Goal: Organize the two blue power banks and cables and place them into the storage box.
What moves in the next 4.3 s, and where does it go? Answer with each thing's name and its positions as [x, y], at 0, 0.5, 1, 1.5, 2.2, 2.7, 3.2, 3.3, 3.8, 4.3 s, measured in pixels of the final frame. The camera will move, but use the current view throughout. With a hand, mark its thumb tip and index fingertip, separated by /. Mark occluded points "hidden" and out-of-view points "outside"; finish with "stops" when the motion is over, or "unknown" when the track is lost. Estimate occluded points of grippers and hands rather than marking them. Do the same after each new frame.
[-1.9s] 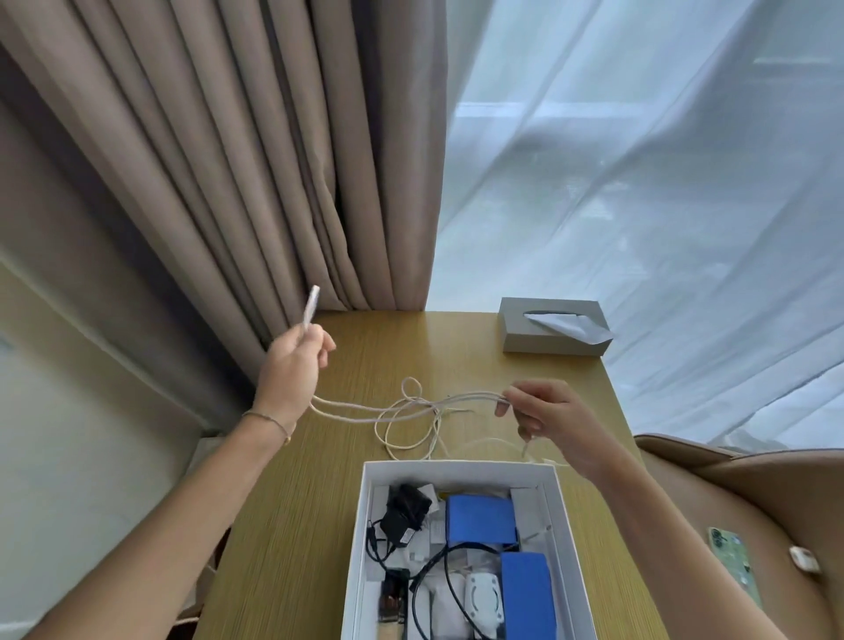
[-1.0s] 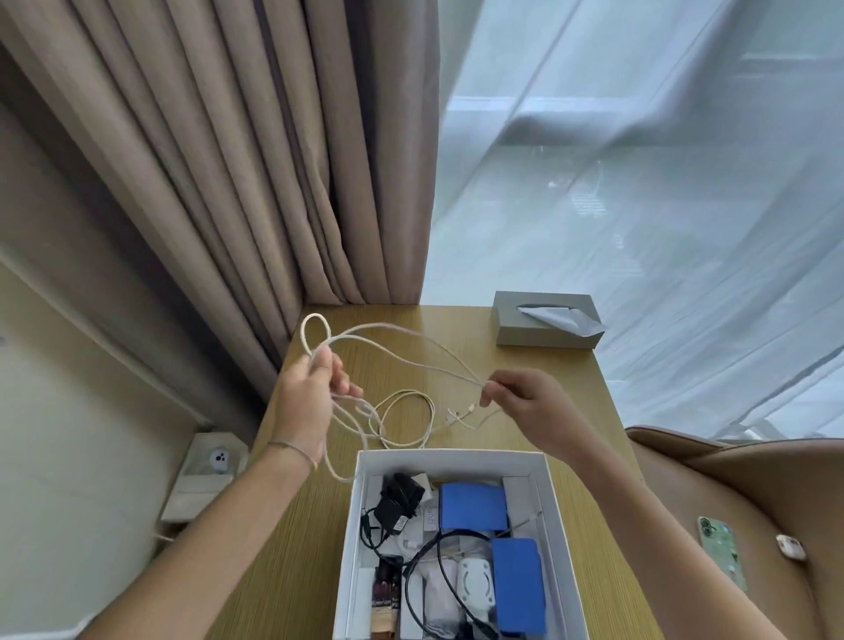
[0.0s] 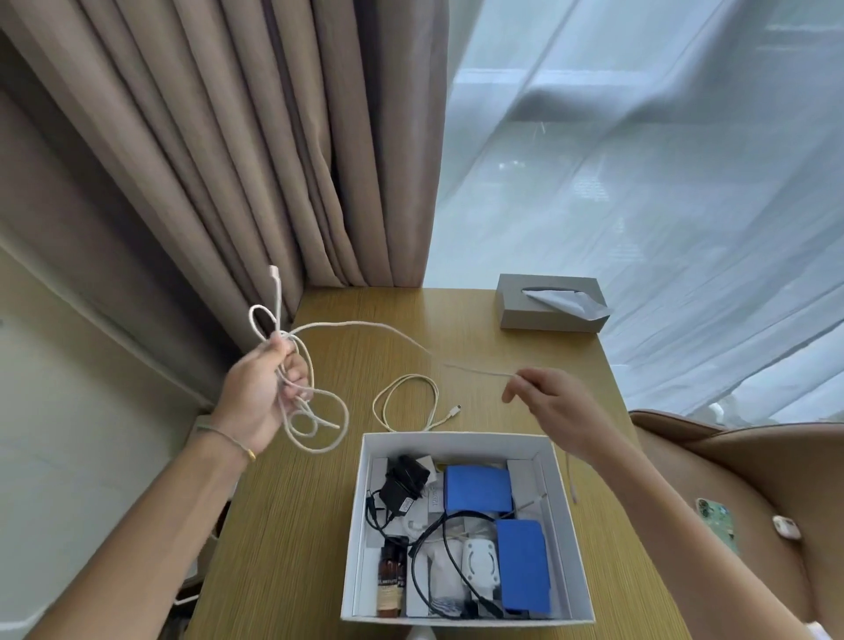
long white cable: [301, 383] [404, 438] [426, 520] [428, 554] [440, 559] stops
short white cable: [406, 401] [406, 401] [406, 401] [406, 401] [406, 401] [401, 376] [402, 381] [401, 378] [418, 350] [436, 434]
left hand: [284, 336]/[291, 353] [422, 385]/[423, 426] [427, 429]/[433, 476] [433, 500]/[425, 520] [388, 420]/[391, 427] [412, 408]/[403, 417] [428, 425]/[422, 424] [429, 418]/[422, 420] [430, 359]/[423, 363] [448, 418]/[454, 411]
right hand: [513, 378]/[502, 401] [422, 412]/[432, 427] [447, 438]/[431, 467] [451, 492]/[448, 510] [459, 417]/[444, 415] [452, 401]/[440, 404] [462, 409]/[450, 407] [465, 410]/[450, 406] [452, 377]/[450, 341] [465, 403]/[458, 396]

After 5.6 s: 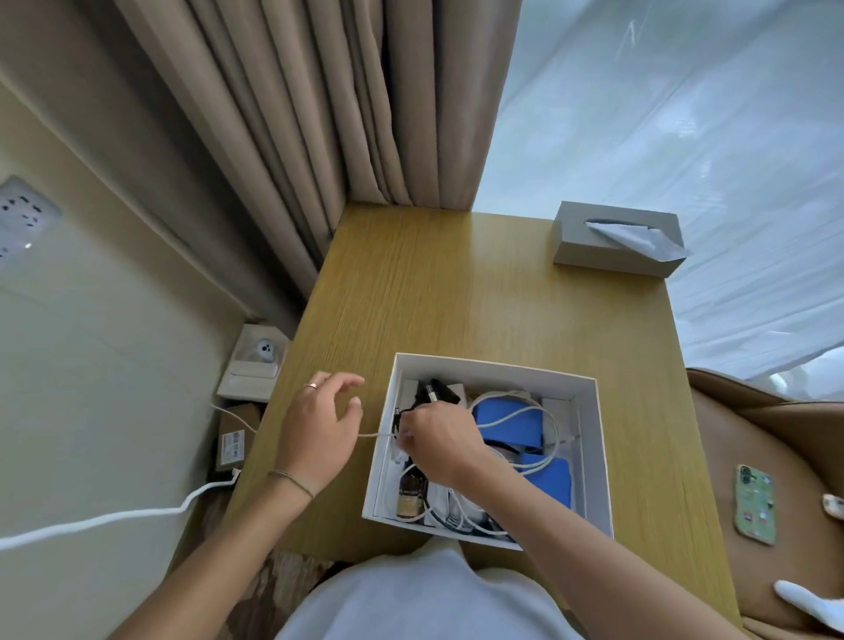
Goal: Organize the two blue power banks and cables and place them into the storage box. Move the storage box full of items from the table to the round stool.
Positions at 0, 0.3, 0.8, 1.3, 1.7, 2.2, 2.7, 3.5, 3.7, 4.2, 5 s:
long white cable: [442, 491] [452, 486] [459, 485] [472, 479] [488, 478] [500, 494] [522, 615] outside outside hidden hidden
short white cable: [508, 425] [508, 425] [508, 425] [508, 425] [534, 430] [558, 454] [618, 632] hidden hidden hidden hidden
white storage box: [491, 451] [491, 451] [491, 451] [485, 452] [492, 449] [519, 467] [559, 596] outside outside hidden hidden
left hand: [355, 396]/[364, 381] [337, 390]/[352, 384] [386, 418]/[366, 444] [384, 433]/[368, 459] [386, 422]/[370, 444] [414, 398]/[388, 420] [481, 453]/[441, 466] outside outside unknown
right hand: [396, 426]/[407, 430] [439, 411]/[454, 431] [473, 423]/[465, 405] [581, 461]/[608, 496] [607, 460]/[619, 497] [659, 531]/[655, 583] outside unknown

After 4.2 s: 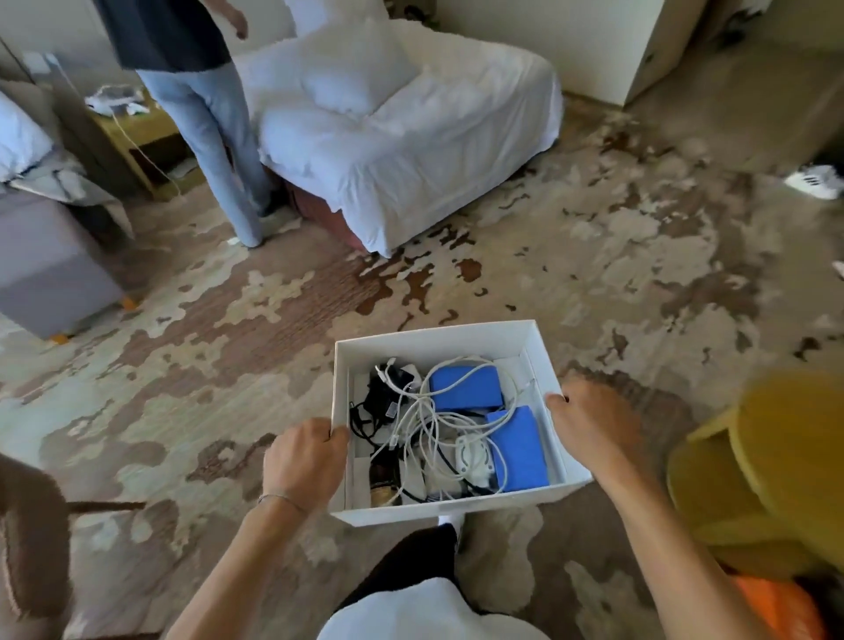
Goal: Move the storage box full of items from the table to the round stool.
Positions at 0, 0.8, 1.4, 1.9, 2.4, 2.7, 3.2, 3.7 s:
long white cable: [442, 449] [667, 352] outside outside outside outside outside outside
short white cable: [462, 388] [723, 310] outside outside outside outside outside outside
white storage box: [451, 422] [695, 331] outside outside outside outside outside outside
left hand: [336, 427]/[324, 461] [595, 288]/[580, 305] [783, 313]/[770, 322] outside outside outside/[842, 390] [833, 393]/[823, 395] outside
right hand: [559, 393]/[574, 421] [807, 378]/[814, 398] outside outside outside outside outside outside

